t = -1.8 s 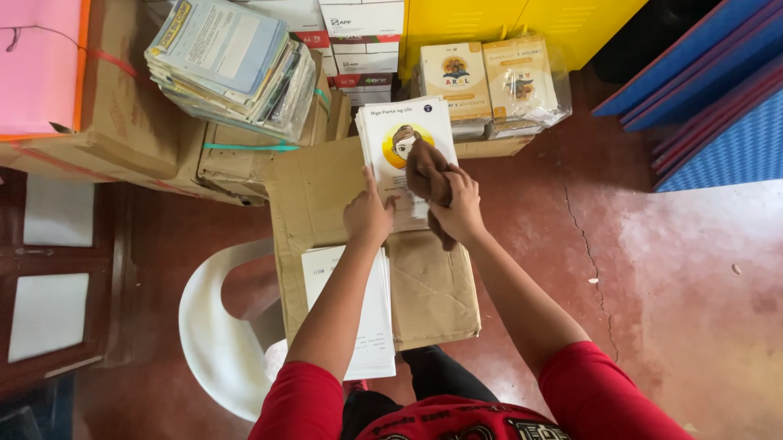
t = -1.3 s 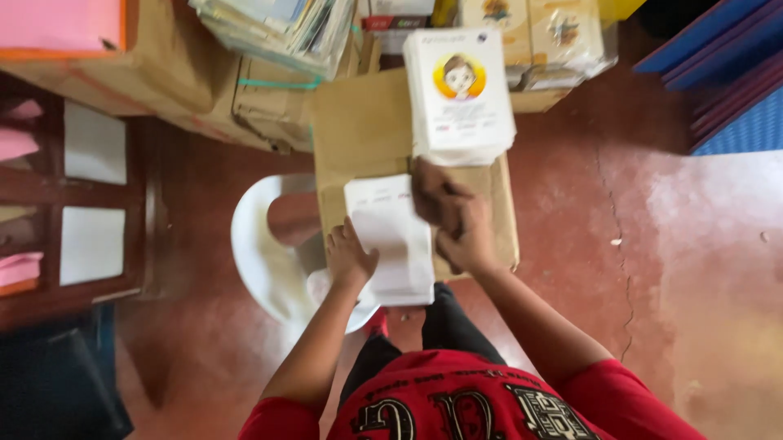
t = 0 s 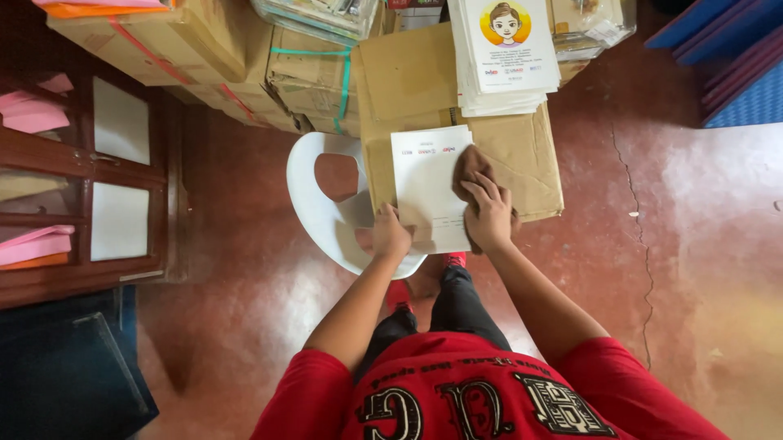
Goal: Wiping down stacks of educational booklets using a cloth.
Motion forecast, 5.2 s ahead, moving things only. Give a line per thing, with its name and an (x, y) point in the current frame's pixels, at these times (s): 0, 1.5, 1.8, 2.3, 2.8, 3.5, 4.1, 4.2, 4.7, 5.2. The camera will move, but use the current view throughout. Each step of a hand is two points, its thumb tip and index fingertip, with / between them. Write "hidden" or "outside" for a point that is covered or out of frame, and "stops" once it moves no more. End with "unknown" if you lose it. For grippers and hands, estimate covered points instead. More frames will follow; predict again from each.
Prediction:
brown cloth: (472, 175) (432, 155) (411, 176) (503, 151) (513, 169) (540, 69) (550, 97) (506, 135) (449, 158) (442, 186)
white booklet with girl's face: (431, 191) (438, 181) (436, 184) (434, 176) (470, 122) (526, 38) (507, 26) stops
left hand: (414, 230)/(396, 215) (400, 234)/(393, 224) (397, 234)/(383, 220) (415, 219)/(404, 206) (434, 186)/(430, 164) (487, 90)/(475, 69) (430, 166)/(417, 143) (416, 203)/(396, 177) (414, 233)/(395, 205) (404, 229)/(390, 206)
right hand: (469, 208)/(461, 184) (437, 175)/(429, 158) (408, 212)/(402, 184) (495, 162)/(529, 132) (507, 181)/(520, 143) (539, 79)/(558, 60) (552, 108)/(577, 85) (500, 142)/(518, 119) (441, 201)/(423, 181) (420, 232)/(407, 209)

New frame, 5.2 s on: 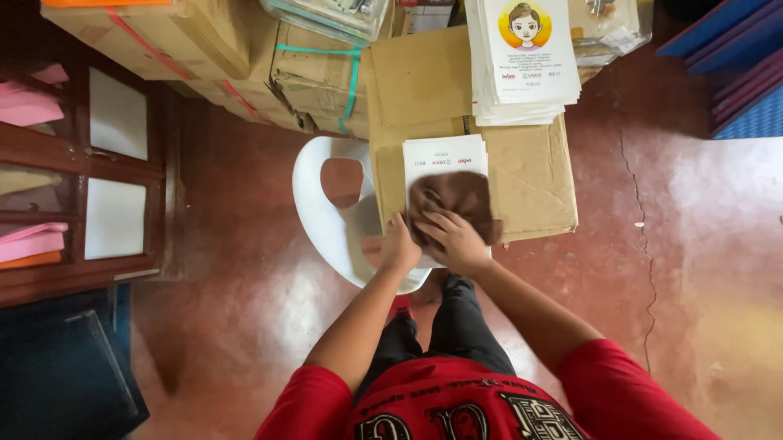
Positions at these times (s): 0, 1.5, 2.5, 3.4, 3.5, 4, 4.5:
brown cloth: (453, 203) (441, 207) (454, 160) (516, 199) (520, 201) (565, 136) (553, 105)
white booklet with girl's face: (445, 183) (420, 203) (443, 199) (438, 176) (441, 159) (560, 57) (538, 46)
left hand: (412, 242)/(398, 218) (401, 224)/(411, 196) (412, 235)/(405, 209) (401, 221)/(398, 203) (402, 210)/(397, 194) (503, 129)/(500, 110) (501, 100)/(489, 80)
right hand: (428, 248)/(416, 225) (439, 230)/(437, 199) (441, 193)/(439, 167) (512, 197)/(539, 169) (524, 199)/(539, 172) (557, 124)/(576, 106) (545, 86)/(561, 77)

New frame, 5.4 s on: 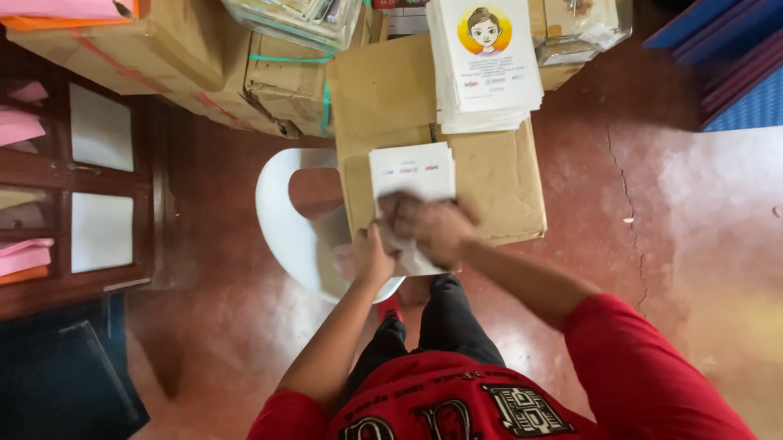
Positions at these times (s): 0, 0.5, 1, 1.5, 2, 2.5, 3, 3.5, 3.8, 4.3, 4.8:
brown cloth: (410, 214) (417, 218) (408, 198) (442, 202) (435, 195) (468, 136) (424, 184) (412, 198) (418, 146) (443, 187) (434, 221)
white booklet with girl's face: (414, 202) (414, 202) (395, 213) (371, 200) (376, 182) (412, 202) (415, 203) (415, 198) (406, 195) (411, 201) (409, 206)
left hand: (398, 255)/(377, 227) (395, 245)/(379, 229) (385, 241)/(367, 236) (373, 224)/(369, 203) (392, 220)/(399, 193) (381, 238)/(379, 233) (389, 245)/(381, 222) (390, 239)/(380, 217) (387, 239)/(379, 216) (389, 240)/(381, 204) (386, 244)/(378, 207)
right hand: (415, 241)/(394, 227) (414, 250)/(399, 230) (405, 237)/(403, 207) (444, 221)/(443, 184) (435, 222)/(435, 191) (445, 149)/(469, 130) (424, 191)/(411, 169) (409, 224)/(398, 213) (409, 178)/(400, 155) (436, 212)/(433, 196) (429, 237)/(429, 229)

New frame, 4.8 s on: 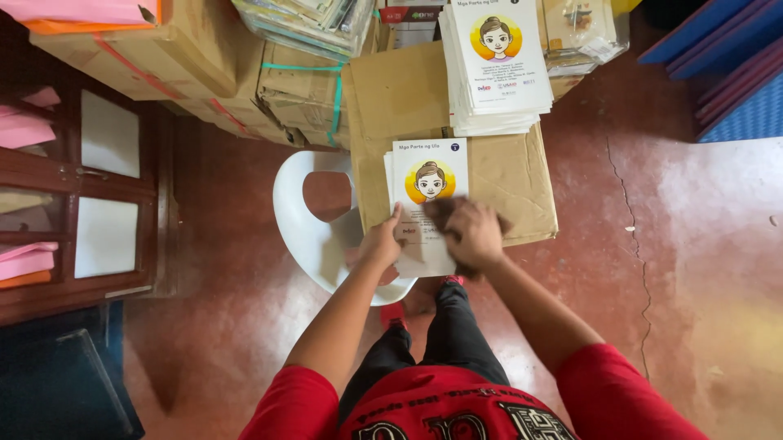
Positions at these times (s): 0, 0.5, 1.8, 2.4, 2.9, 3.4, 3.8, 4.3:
brown cloth: (453, 220) (444, 214) (563, 118) (532, 170) (449, 176) (444, 218) (419, 211) (436, 206)
white booklet with girl's face: (431, 203) (428, 201) (514, 70) (502, 58) stops
white booklet with girl's face: (437, 232) (437, 232) (437, 232) (437, 232) (437, 232) (437, 232) (413, 206) (399, 207)
left hand: (406, 242)/(397, 205) (406, 238)/(392, 205) (490, 124)/(473, 95) (410, 228)/(385, 199) (408, 262)/(392, 230) (416, 249)/(396, 234) (399, 245)/(395, 231) (403, 229)/(409, 208)
right hand: (448, 236)/(448, 228) (432, 244)/(431, 225) (561, 95)/(561, 85) (531, 160)/(519, 128) (443, 197)/(439, 182) (452, 244)/(428, 236) (415, 262)/(414, 217) (440, 226)/(432, 204)

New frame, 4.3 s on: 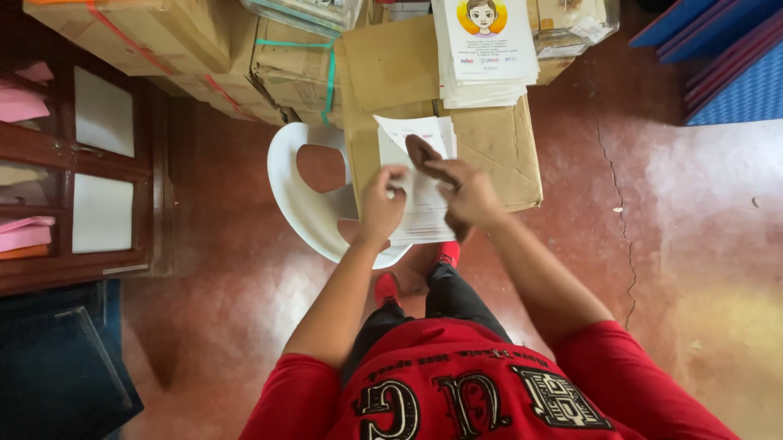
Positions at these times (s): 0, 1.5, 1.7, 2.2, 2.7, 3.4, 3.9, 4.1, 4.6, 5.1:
brown cloth: (433, 169) (441, 166) (455, 126) (444, 184) (495, 179) (541, 86) (557, 72) (561, 80) (418, 181) (401, 146)
white booklet with girl's face: (396, 169) (427, 170) (422, 168) (423, 165) (420, 119) (512, 24) (502, 12) stops
left hand: (401, 193)/(407, 171) (403, 218)/(387, 207) (404, 217)/(377, 197) (406, 210)/(391, 205) (397, 192)/(381, 157) (486, 91)/(470, 50) (478, 88)/(460, 45) (444, 130)/(425, 99) (393, 222)/(384, 201) (400, 220)/(384, 190)
right hand: (437, 190)/(429, 166) (447, 190)/(434, 184) (441, 156)/(428, 140) (446, 213)/(430, 198) (502, 166)/(501, 140) (534, 75)/(548, 49) (558, 59)/(570, 28) (582, 67)/(596, 25) (415, 217)/(405, 201) (386, 170)/(378, 151)

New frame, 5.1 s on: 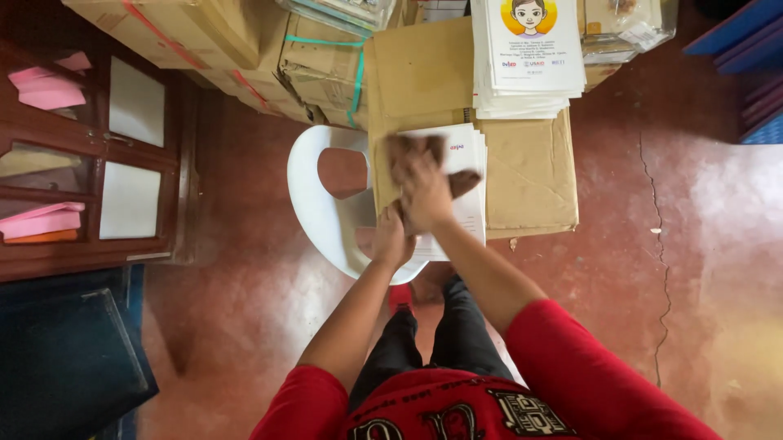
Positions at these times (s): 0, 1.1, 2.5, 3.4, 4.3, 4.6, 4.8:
brown cloth: (420, 164) (457, 185) (436, 180) (487, 145) (502, 211) (528, 180) (559, 140)
white booklet with girl's face: (440, 189) (429, 185) (450, 178) (446, 179) (431, 150) (496, 86) (533, 53)
left hand: (413, 237)/(399, 205) (417, 228)/(403, 209) (409, 222)/(403, 213) (424, 224)/(411, 217) (411, 210)/(400, 172) (465, 166)/(454, 121) (491, 132)/(478, 86)
right hand: (402, 187)/(395, 167) (445, 216)/(440, 188) (427, 225)/(417, 205) (459, 177)/(461, 152) (498, 202)/(518, 169) (517, 182)/(532, 134) (550, 135)/(563, 99)

